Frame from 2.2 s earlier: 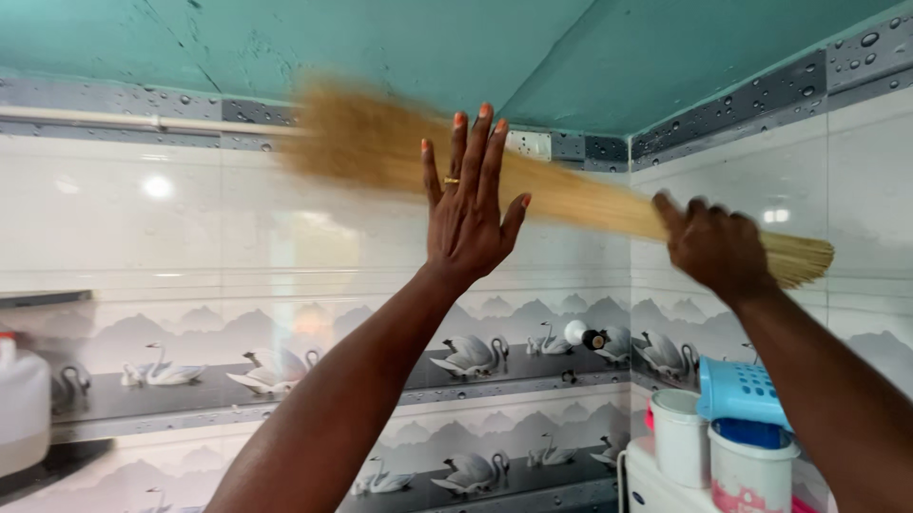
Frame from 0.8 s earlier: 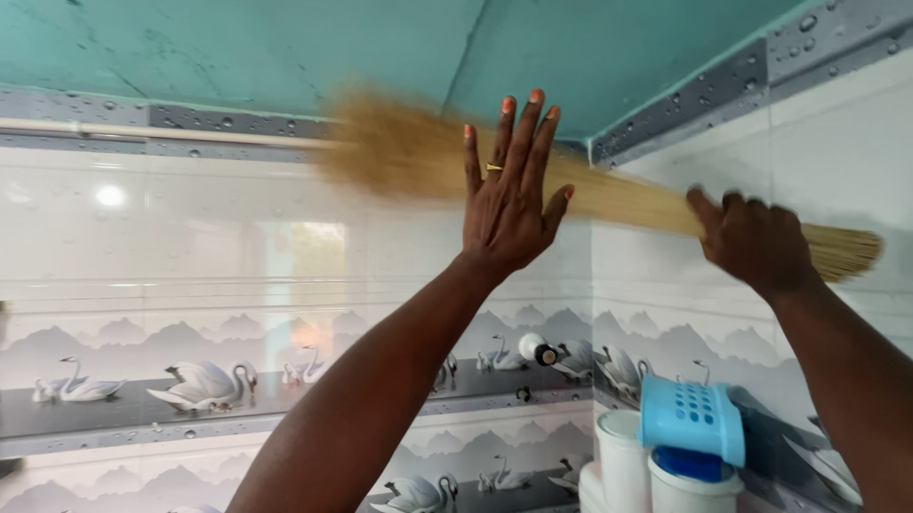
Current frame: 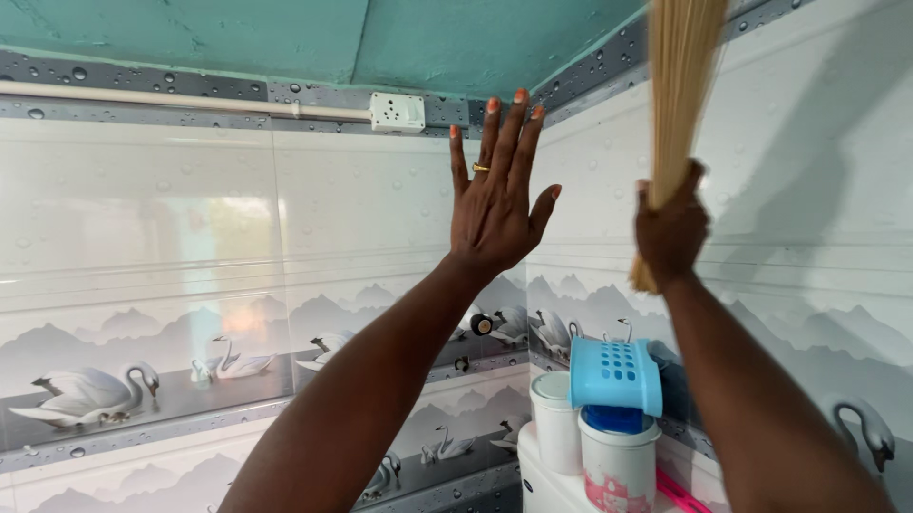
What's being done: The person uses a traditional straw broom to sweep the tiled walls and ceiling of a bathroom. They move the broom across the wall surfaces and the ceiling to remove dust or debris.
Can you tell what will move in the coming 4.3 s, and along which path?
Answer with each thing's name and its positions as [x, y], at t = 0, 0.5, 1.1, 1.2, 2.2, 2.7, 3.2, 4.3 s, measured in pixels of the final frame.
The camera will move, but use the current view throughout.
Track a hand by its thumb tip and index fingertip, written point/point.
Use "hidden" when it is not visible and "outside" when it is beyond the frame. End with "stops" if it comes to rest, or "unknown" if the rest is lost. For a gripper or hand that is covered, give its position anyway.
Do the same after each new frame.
straw broom: [682, 78] [519, 180] [563, 177] [574, 182] [338, 284] [288, 307] [232, 234] [177, 244]
light blue perforated plastic basket: [615, 375] [571, 343] [477, 424] outside hidden hidden hidden hidden
left hand: [556, 185]/[532, 111] [546, 207]/[524, 137] [533, 255]/[509, 192] [536, 253]/[511, 192] [374, 276]/[340, 215] [261, 283]/[218, 218] [117, 296]/[65, 231] [92, 262]/[30, 196]
right hand: [634, 191]/[677, 163] [578, 307]/[599, 280] [589, 296]/[615, 277] [588, 294]/[616, 277] [442, 355]/[438, 324] [358, 356]/[356, 327] [304, 310]/[303, 275] [248, 250]/[219, 218]

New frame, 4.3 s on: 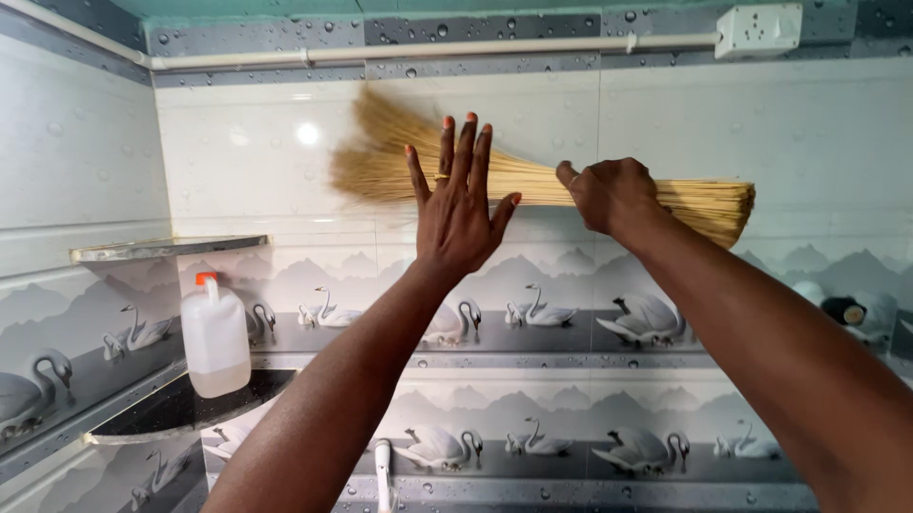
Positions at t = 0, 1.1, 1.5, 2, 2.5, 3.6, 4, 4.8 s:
straw broom: [535, 182] outside [701, 249] [626, 235] [533, 330] [413, 257] [353, 230] [321, 196]
left hand: [518, 194]/[482, 127] [791, 215]/[764, 151] [755, 253]/[724, 196] [616, 296]/[589, 247] [490, 315]/[462, 268] [289, 334]/[250, 285] [225, 340]/[180, 293] [153, 320]/[87, 268]
right hand: [608, 192]/[576, 157] outside [716, 330]/[737, 306] [674, 337]/[683, 297] [615, 339]/[589, 314] [481, 270]/[453, 237] [401, 224]/[374, 200] [365, 197]/[331, 178]

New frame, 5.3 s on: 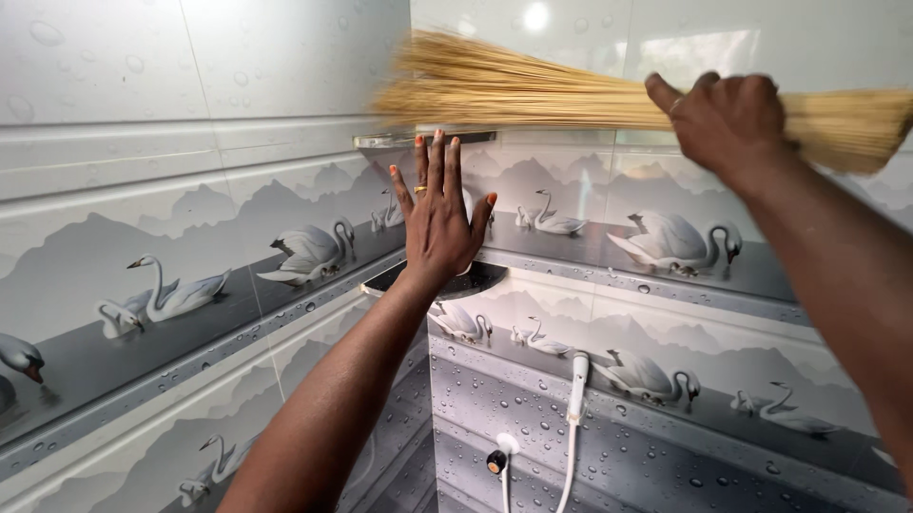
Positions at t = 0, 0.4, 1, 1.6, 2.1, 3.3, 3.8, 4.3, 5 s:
straw broom: [628, 105] [585, 126] [634, 138] [709, 366] outside outside outside outside outside
left hand: [491, 197]/[451, 141] [506, 197]/[464, 138] [534, 243]/[490, 184] [632, 349]/[594, 298] [800, 441]/[760, 381] unknown
right hand: [683, 110]/[647, 81] [682, 135]/[632, 107] [720, 222]/[709, 166] [847, 416]/[808, 373] outside outside outside outside outside

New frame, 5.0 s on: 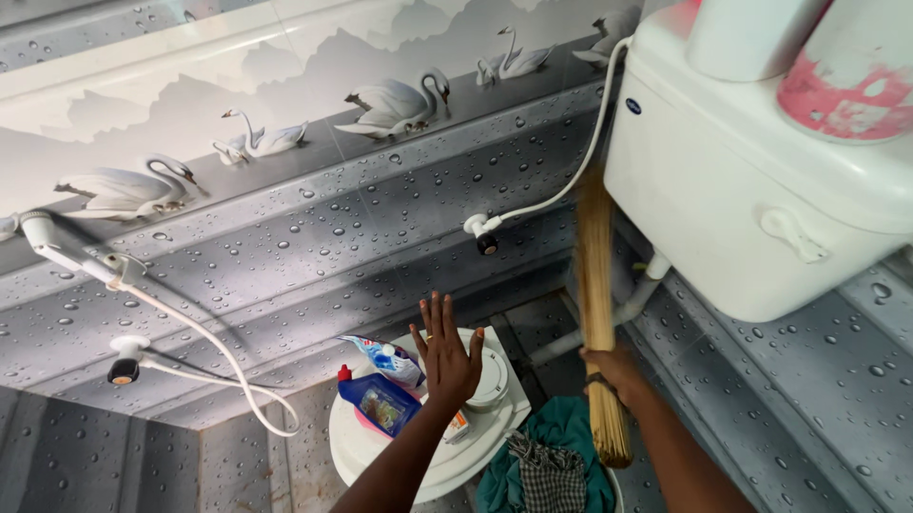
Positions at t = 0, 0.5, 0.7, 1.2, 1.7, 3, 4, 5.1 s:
straw broom: [595, 306] [553, 335] [609, 314] [525, 316] [568, 276] [474, 303] [377, 293] [394, 293]
left hand: [478, 330]/[446, 299] [447, 332]/[415, 305] [425, 324]/[392, 297] [389, 294]/[367, 271] [398, 284]/[380, 263] [410, 270]/[396, 252] [288, 292]/[270, 280] [183, 382]/[156, 379]
right hand: [579, 356]/[592, 346] [561, 374]/[575, 358] [594, 346]/[607, 346] [532, 336]/[539, 313] [567, 303]/[568, 282] [520, 299]/[500, 286] [399, 284]/[390, 277] [395, 291]/[398, 285]

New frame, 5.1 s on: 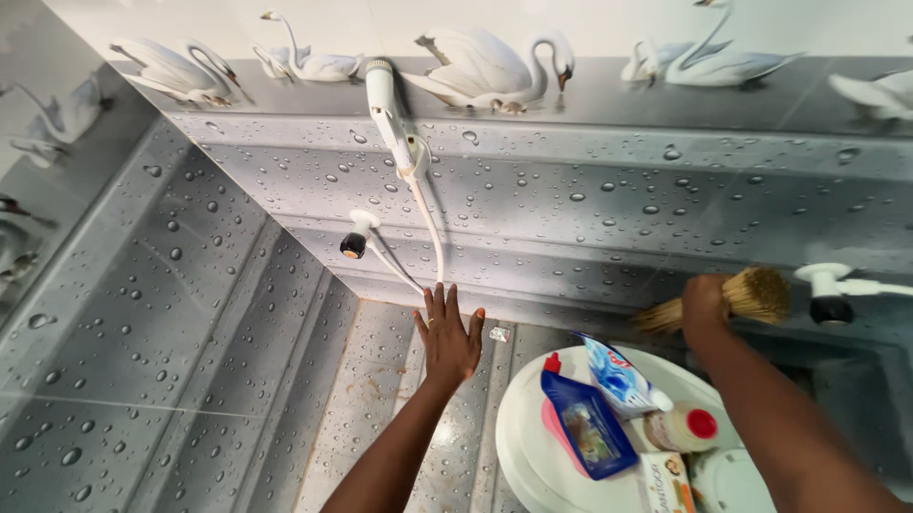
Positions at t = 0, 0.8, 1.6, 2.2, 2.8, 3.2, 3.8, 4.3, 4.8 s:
straw broom: [692, 306] outside hidden hidden hidden hidden hidden hidden hidden
left hand: [481, 310]/[450, 287] [684, 294]/[630, 224] unknown
right hand: [697, 305]/[701, 299] outside unknown

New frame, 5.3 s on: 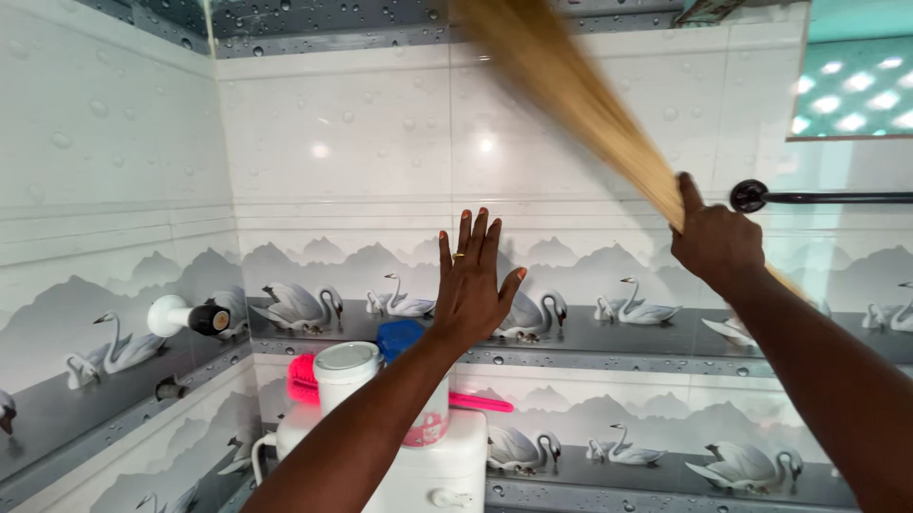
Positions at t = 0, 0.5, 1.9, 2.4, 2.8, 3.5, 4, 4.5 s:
straw broom: [623, 147] [682, 175] outside [869, 418] [697, 370] [425, 270] outside outside
left hand: [521, 269]/[492, 221] [597, 309]/[566, 255] outside/[558, 473] outside/[616, 476] outside/[598, 475] [428, 382]/[369, 293] [250, 107]/outside [363, 13]/outside
right hand: [674, 240]/[679, 182] [746, 280]/[758, 223] outside outside [780, 506]/[794, 424] [575, 303]/[519, 235] unknown

